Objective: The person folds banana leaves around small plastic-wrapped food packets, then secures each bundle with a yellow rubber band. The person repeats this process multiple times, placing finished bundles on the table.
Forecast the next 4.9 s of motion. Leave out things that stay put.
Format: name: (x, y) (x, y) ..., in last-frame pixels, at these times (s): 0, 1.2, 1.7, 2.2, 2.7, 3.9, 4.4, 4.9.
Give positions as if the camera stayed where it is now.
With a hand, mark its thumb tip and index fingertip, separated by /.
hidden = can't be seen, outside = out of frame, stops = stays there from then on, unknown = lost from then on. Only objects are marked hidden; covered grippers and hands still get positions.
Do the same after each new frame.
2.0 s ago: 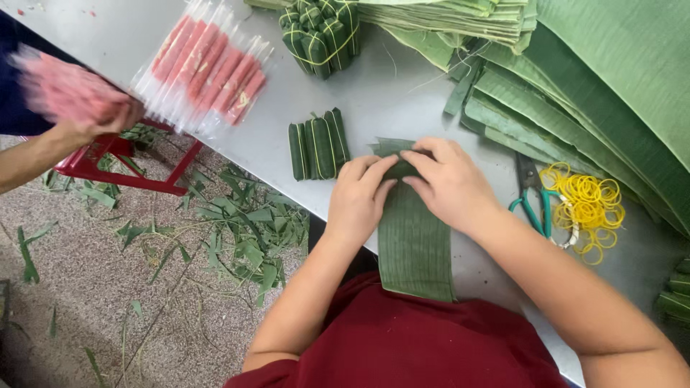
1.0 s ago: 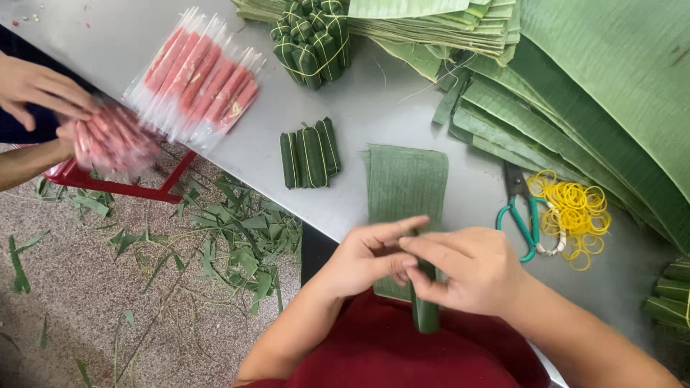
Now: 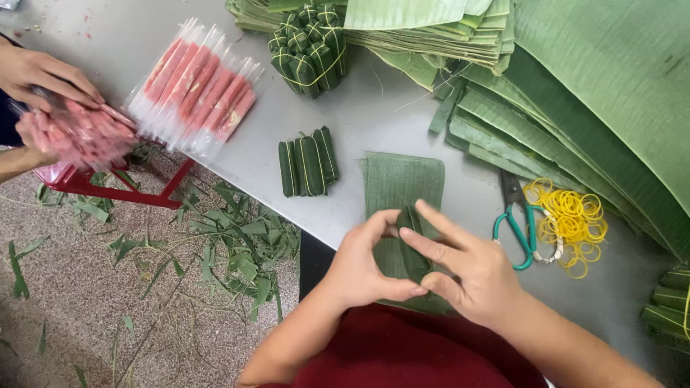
rolled banana leaf bundle: (414, 248) (427, 277) (441, 291) (436, 272) (425, 280) (437, 289) (407, 242) (416, 282)
yellow rubber band: hidden hidden hidden hidden (586, 196) (449, 259) (447, 250) (445, 240)
left hand: (419, 292)/(409, 217) (419, 304)/(428, 234) (442, 307)/(441, 259) (446, 309)/(423, 233) (436, 321)/(419, 235) (431, 319)/(425, 235) (403, 255)/(417, 210) (437, 299)/(390, 248)
right hand: (419, 280)/(411, 235) (430, 247)/(419, 238) (448, 274)/(446, 268) (549, 217)/(560, 209) (591, 209)/(596, 209) (452, 261)/(448, 264) (420, 294)/(417, 278) (438, 262)/(425, 218)

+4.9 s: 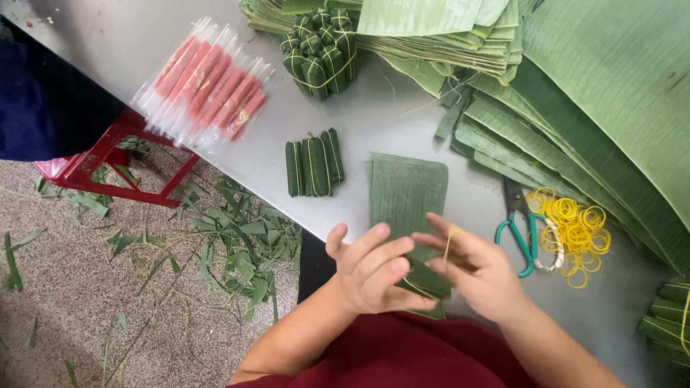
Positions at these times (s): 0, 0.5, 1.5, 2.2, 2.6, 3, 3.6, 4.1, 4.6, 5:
rolled banana leaf bundle: (425, 280) (434, 266) (291, 165) stops
light green banana leaf piece: (418, 16) (418, 16) (416, 23) (393, 177) (368, 178) (310, 202) (228, 211) (117, 247) (367, 268) (404, 291)
yellow rubber band: (448, 242) (458, 276) hidden hidden hidden hidden hidden hidden hidden hidden
thin banana leaf strip: hidden hidden hidden hidden hidden hidden (373, 211) (315, 292) hidden hidden
left hand: (441, 300)/(399, 247) (443, 309)/(431, 218) (301, 202)/(283, 157) (358, 198)/(370, 186) (346, 202)/(362, 178) (309, 203)/(336, 180) (225, 214)/(245, 187) (151, 269)/(147, 209) (333, 230)/(367, 229) (403, 278)/(413, 263)
right hand: (441, 264)/(429, 221) (451, 283)/(428, 241) (416, 37)/(414, 53) (435, 217)/(422, 226) (408, 251)/(402, 246) (399, 249)/(389, 255) (511, 211)/(518, 240) (345, 368)/(350, 350) (384, 298)/(361, 279) (404, 260)/(422, 250)

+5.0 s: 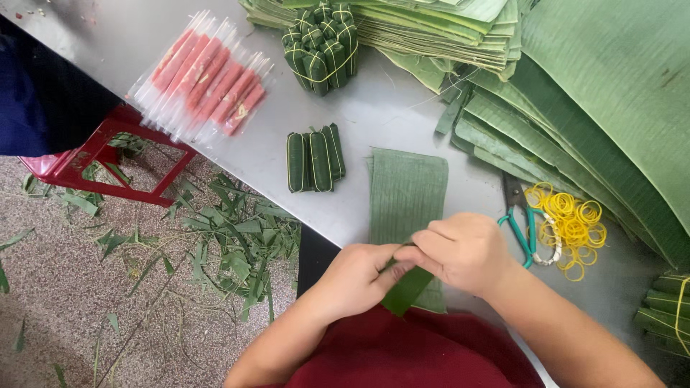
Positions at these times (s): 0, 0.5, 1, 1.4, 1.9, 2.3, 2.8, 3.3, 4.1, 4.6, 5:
dark banana leaf wrapper: (409, 205) (409, 205) (409, 205) (409, 205) (409, 205) (409, 205) (409, 205) (409, 205) (409, 205) (418, 220) (414, 204)
light green banana leaf piece: (408, 282) (424, 197) (415, 210) (412, 208) (417, 216) (415, 207) (416, 202) (411, 197) (420, 227) hidden hidden
plastic-wrapped pink meat packet: (244, 110) (244, 110) (256, 111) (363, 231) (412, 244) (413, 238) hidden hidden hidden hidden hidden
left hand: (406, 270)/(415, 255) (285, 162)/(266, 147) (257, 122)/(244, 116) (373, 242)/(374, 224) (383, 240)/(380, 242) (401, 249)/(398, 232) (404, 238)/(405, 220) (405, 282)/(404, 268) (406, 235)/(404, 226) (406, 236)/(403, 220) (401, 215)/(395, 204)
right hand: (406, 252)/(425, 242) (426, 245)/(408, 222) (404, 262)/(390, 237) (407, 256)/(399, 224) (437, 250)/(437, 261) (422, 259)/(423, 240) (421, 240)/(419, 220) (421, 222)/(416, 203) (423, 258)/(427, 238) (419, 243)/(420, 225) (421, 224)/(420, 205)

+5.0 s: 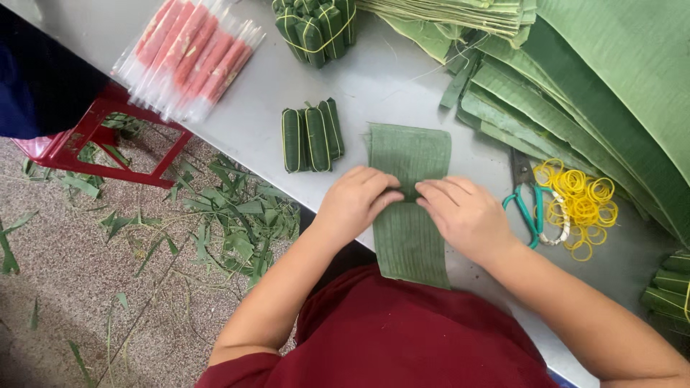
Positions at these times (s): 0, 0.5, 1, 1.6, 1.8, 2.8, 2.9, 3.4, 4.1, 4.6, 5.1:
dark banana leaf wrapper: (410, 189) (406, 163) (405, 205) (417, 233) (424, 242) hidden hidden (457, 250) (451, 259) (407, 228) (412, 237)
yellow rubber band: hidden hidden hidden hidden hidden hidden hidden hidden hidden (431, 202) (420, 227)
left hand: (399, 200)/(393, 188) (401, 181)/(399, 151) (415, 220)/(413, 187) (421, 255)/(415, 182) (410, 285)/(409, 189) (408, 260)/(452, 252) (415, 260)/(441, 228) (434, 268)/(449, 226) (444, 298)/(434, 216) (389, 271)/(418, 195) (414, 270)/(392, 193)
right hand: (420, 209)/(419, 189) (427, 182)/(418, 158) (439, 204)/(427, 166) (421, 272)/(417, 219) (435, 275)/(428, 222) (409, 272)/(413, 245) (414, 270)/(416, 239) (457, 239)/(441, 233) (551, 166)/(554, 164) (433, 231)/(434, 227) (443, 253)/(442, 257)

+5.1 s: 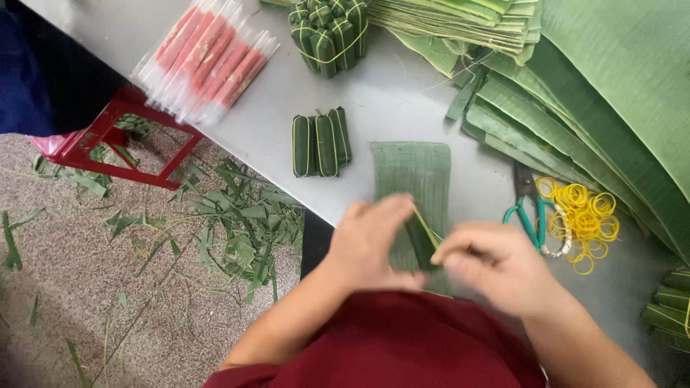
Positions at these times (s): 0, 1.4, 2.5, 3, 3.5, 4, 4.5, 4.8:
dark banana leaf wrapper: (423, 239) (422, 242) (313, 138) (306, 147) stops
yellow rubber band: (428, 231) (440, 255) hidden hidden hidden hidden hidden hidden
broad green banana leaf piece: hidden hidden hidden (495, 113) (409, 164) (393, 178) (367, 170) (99, 160)
thin banana leaf strip: hidden hidden hidden hidden hidden hidden (442, 215) (431, 170)
left hand: (422, 273)/(403, 197) (434, 282)/(424, 195) (335, 181)/(304, 132) (375, 141)/(409, 132) (381, 187)/(391, 174) (352, 179)/(351, 160) (346, 199)/(338, 177) (141, 171)/(151, 144)
right hand: (451, 256)/(449, 261) (442, 261)/(423, 225) unknown

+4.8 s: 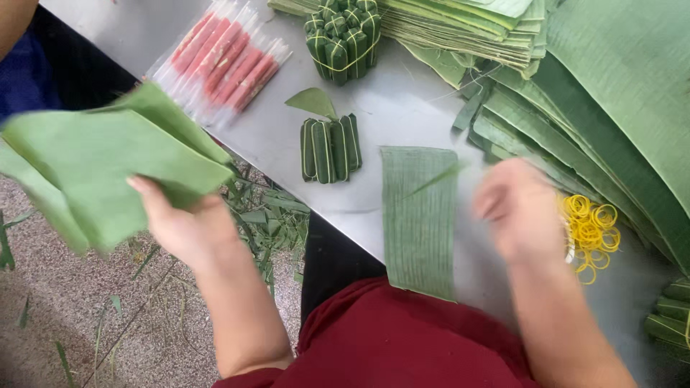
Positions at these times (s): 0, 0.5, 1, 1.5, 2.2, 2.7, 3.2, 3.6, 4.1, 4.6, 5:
broad green banana leaf piece: (113, 162) (300, 82) (174, 184) (400, 213) (469, 205) (457, 203) (409, 251) (420, 271) (414, 215) (417, 216) (420, 212)
plastic-wrapped pink meat packet: hidden hidden hidden hidden hidden hidden (239, 82) (239, 82) (244, 69) (271, 75) (402, 234)
left hand: (153, 174)/(164, 147) (292, 104)/(294, 95) (190, 207)/(181, 193) (367, 195)/(379, 189) (278, 174)/(283, 155) (321, 225)/(319, 205) (390, 223)/(410, 224) (421, 276)/(414, 271) (252, 91)/(242, 78) (277, 112)/(262, 94) (396, 236)/(403, 226)
right hand: (506, 175)/(490, 185) (341, 312)/(323, 277) (389, 245)/(393, 183) (436, 234)/(417, 213) (465, 205)/(469, 178) (464, 194)/(468, 171) (414, 300)/(404, 259) (423, 252)/(434, 245) (413, 254)/(391, 234) (406, 257)/(401, 236) (430, 245)/(423, 242)

